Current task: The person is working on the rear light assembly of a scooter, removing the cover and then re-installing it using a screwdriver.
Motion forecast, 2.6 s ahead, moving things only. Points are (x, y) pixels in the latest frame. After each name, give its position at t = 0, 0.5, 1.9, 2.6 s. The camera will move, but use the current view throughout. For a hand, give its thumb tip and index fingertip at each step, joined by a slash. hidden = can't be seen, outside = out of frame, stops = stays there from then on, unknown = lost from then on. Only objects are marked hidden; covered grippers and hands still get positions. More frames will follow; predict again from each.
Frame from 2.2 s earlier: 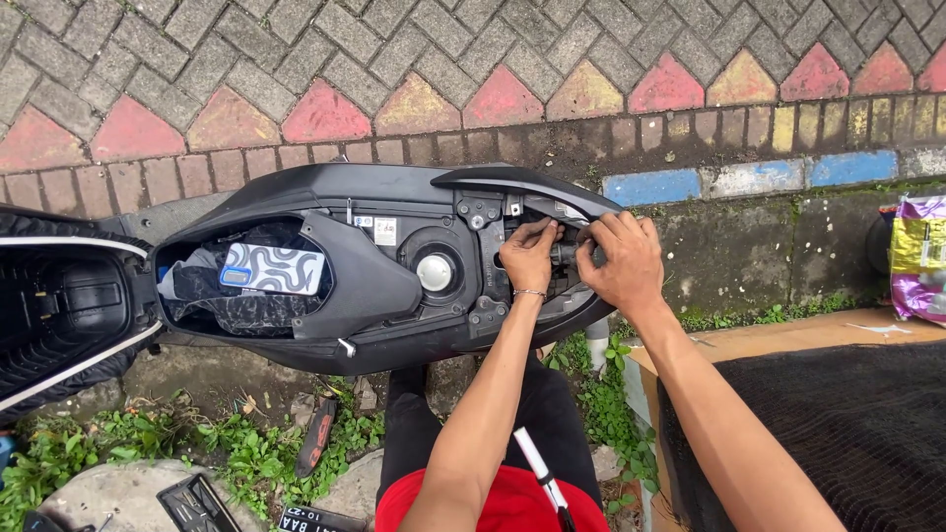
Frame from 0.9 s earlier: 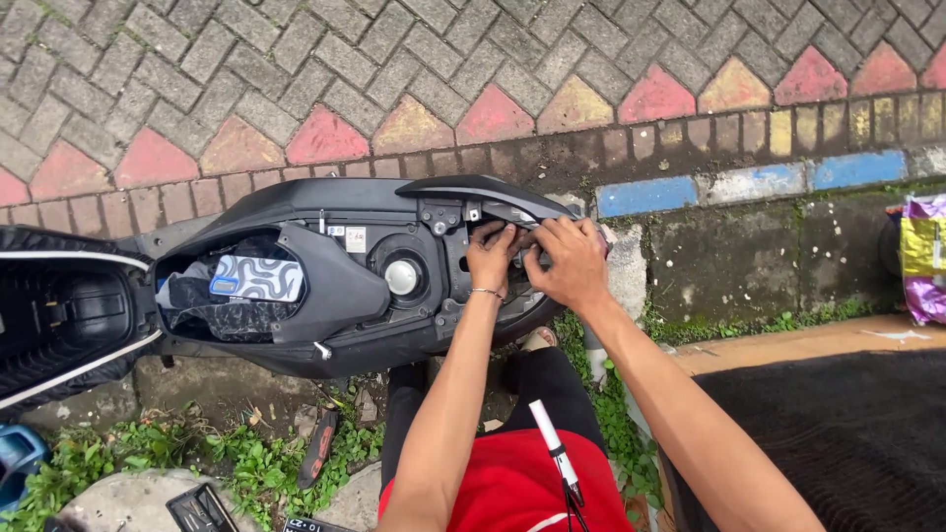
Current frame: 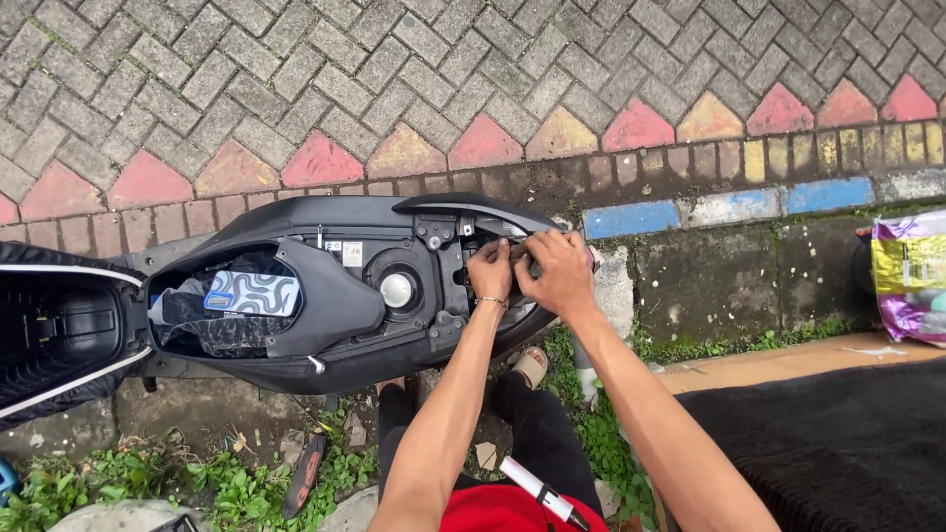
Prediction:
dark grey plastic tail cover: (331, 300) (331, 300) (338, 301) (390, 421)
left hand: (506, 241)/(507, 239) (509, 243)/(505, 239) (309, 308)/(310, 304) (351, 410)/(366, 401)
right hand: (525, 258)/(525, 257) (529, 256)/(528, 258) (526, 260)/(527, 255) (410, 400)/(431, 369)

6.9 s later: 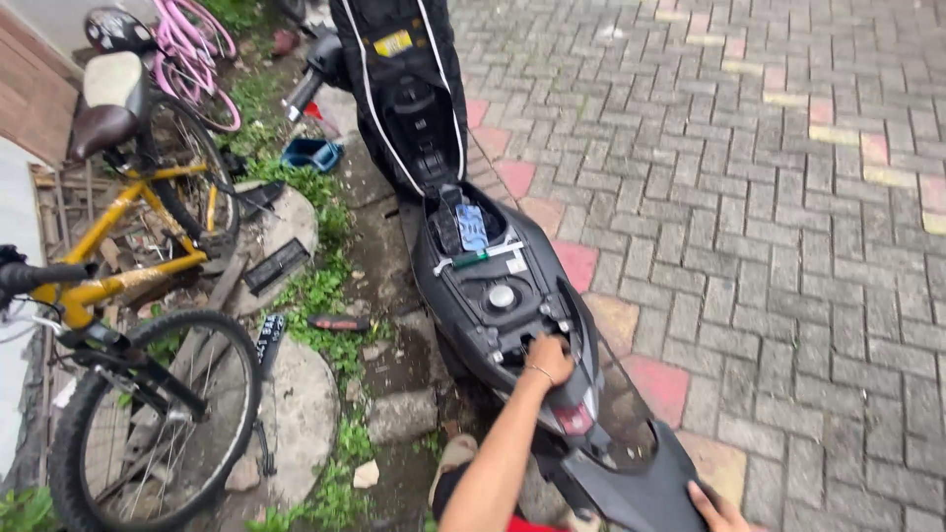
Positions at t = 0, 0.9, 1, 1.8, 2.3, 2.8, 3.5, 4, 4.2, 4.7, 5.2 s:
dark grey plastic tail cover: (645, 491) (580, 433) (576, 430) (577, 430) (570, 421) (569, 416) (573, 420) (573, 419) (574, 419) (568, 415) (562, 406)
left hand: (569, 353)/(567, 347) (520, 424)/(514, 420) (518, 423)/(516, 417) (524, 427)/(527, 422) (513, 410)/(511, 397) (510, 405)/(503, 390) (495, 420)/(487, 408) (505, 416)/(509, 413) (514, 411)/(518, 410) (513, 400)/(510, 403) (510, 399)/(508, 398)
right hand: (677, 478)/(689, 474) (612, 415)/(617, 405) (608, 423)/(619, 404) (614, 424)/(621, 401) (595, 400)/(606, 380) (595, 391)/(605, 382) (603, 392)/(606, 385) (604, 396)/(606, 387) (605, 402)/(606, 388) (595, 395)/(599, 386) (592, 396)/(600, 382)

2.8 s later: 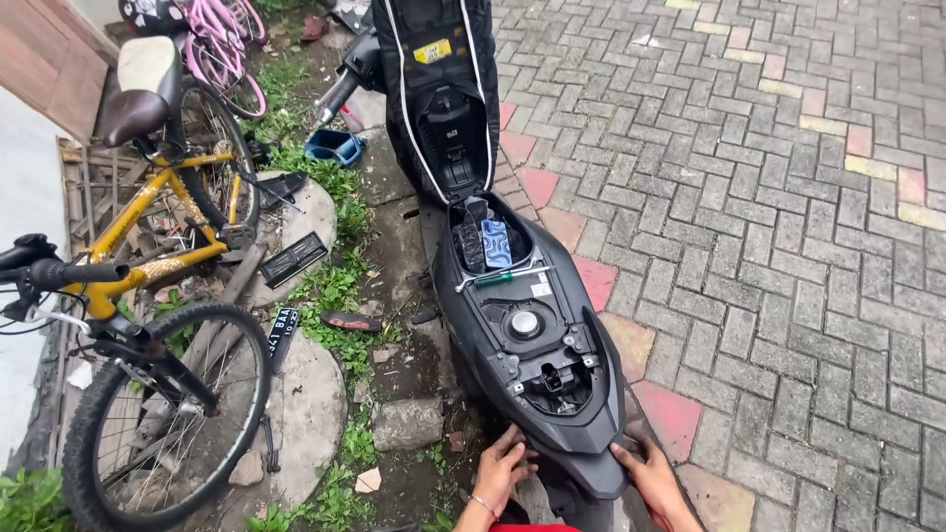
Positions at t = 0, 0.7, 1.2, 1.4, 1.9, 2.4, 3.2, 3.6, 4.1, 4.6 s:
dark grey plastic tail cover: (584, 464) (587, 468) (587, 466) (588, 467) (581, 462) (576, 452) (577, 453) (589, 450) (589, 444) (581, 441)
left hand: (523, 445)/(516, 426) (505, 455)/(498, 441) (517, 455)/(522, 452) (527, 452)/(531, 451) (526, 439)/(523, 440) (523, 437)/(521, 436) (517, 435)/(516, 433) (501, 350)/(506, 349) (519, 390)/(522, 389) (507, 378)/(518, 382)
right hand: (613, 443)/(623, 431) (620, 442)/(622, 433) (621, 446)/(622, 435) (620, 452)/(621, 435) (611, 444)/(615, 433) (609, 446)/(617, 430) (597, 481)/(613, 443) (606, 474)/(622, 438) (608, 471)/(619, 443) (589, 466)/(613, 440)

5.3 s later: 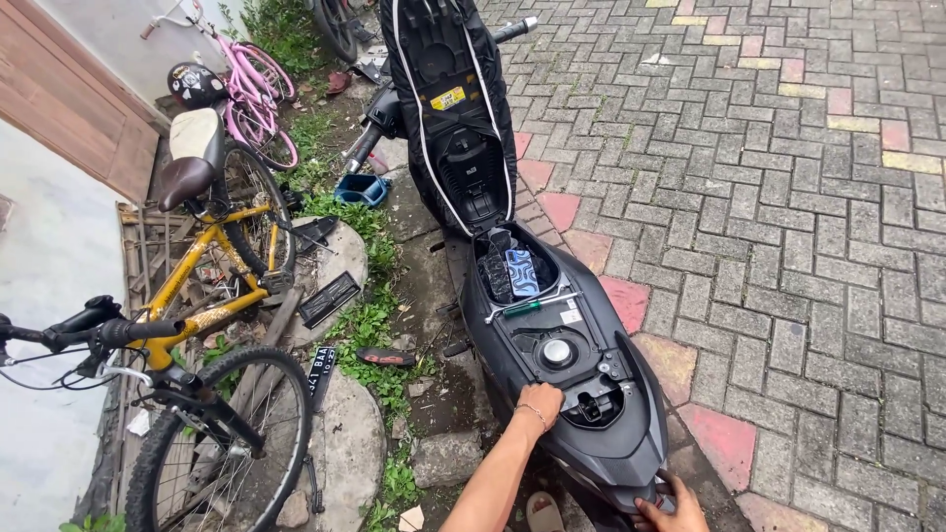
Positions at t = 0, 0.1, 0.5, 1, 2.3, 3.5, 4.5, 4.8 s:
dark grey plastic tail cover: (627, 470) (626, 468) (623, 469) (641, 451) stops
left hand: (543, 409)/(553, 409) (543, 412)/(554, 412) (551, 404)/(557, 412) (557, 403)/(559, 406) (529, 380)/(532, 386) (570, 409)/(549, 389) (555, 400)/(546, 398) (549, 397)/(553, 402)
right hand: (636, 497)/(656, 470) (637, 499)/(657, 472) (641, 507)/(656, 476) (636, 380)/(629, 367) (593, 379)/(595, 372) (613, 366)/(614, 368) (620, 347)/(612, 348) (600, 331)/(593, 328)

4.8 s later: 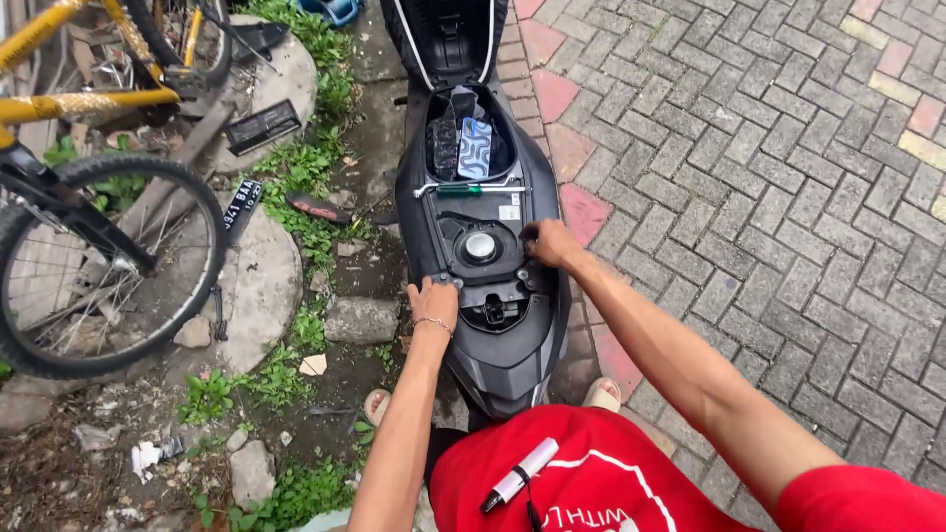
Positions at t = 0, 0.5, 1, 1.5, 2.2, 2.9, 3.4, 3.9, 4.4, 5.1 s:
small metal screw: hidden hidden hidden hidden hidden hidden (579, 298) (578, 306) (560, 303) (519, 288)
left hand: (449, 298)/(453, 303) (449, 305)/(450, 298) (427, 374)/(434, 366) (506, 334)/(487, 330) (492, 330)/(492, 328) (483, 322)/(481, 323) (506, 329)/(501, 323) (528, 327)/(526, 330) (530, 321)/(529, 326) (531, 326)/(531, 316)
right hand: (527, 243)/(521, 238) (503, 236)/(490, 227) (492, 229)/(476, 229) (485, 228)/(482, 231) (485, 226)/(479, 213) (570, 257)/(568, 251) (590, 304)/(581, 298) (585, 309)/(577, 303) (568, 304)/(561, 298) (529, 294)/(523, 291)

